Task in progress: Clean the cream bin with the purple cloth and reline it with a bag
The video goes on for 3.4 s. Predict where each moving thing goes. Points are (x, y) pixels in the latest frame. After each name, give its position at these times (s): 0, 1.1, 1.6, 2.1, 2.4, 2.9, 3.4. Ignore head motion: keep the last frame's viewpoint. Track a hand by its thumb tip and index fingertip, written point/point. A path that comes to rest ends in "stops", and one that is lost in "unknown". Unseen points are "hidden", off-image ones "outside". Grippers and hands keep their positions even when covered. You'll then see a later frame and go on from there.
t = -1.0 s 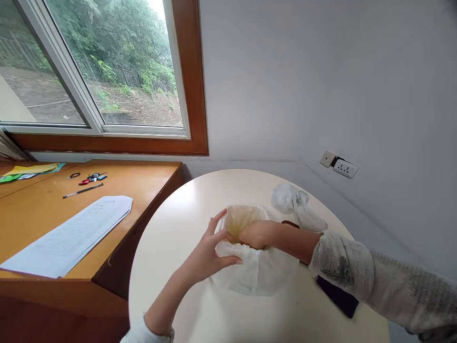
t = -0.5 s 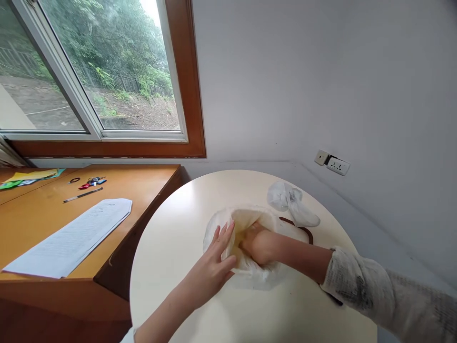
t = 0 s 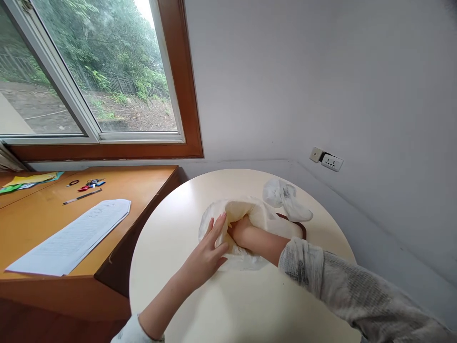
small cream bin: (239, 233) (238, 235) (233, 235) (230, 229) (222, 229) (218, 232) (216, 232)
white plastic liner bag: (240, 240) (239, 239) (235, 239) (234, 235) (226, 237) (223, 246) (221, 245)
left hand: (221, 251)/(223, 258) (218, 251)/(220, 259) (216, 252)/(218, 259) (220, 249)/(225, 249) (217, 245)/(216, 247) (208, 238)/(200, 221) (196, 248)/(186, 213)

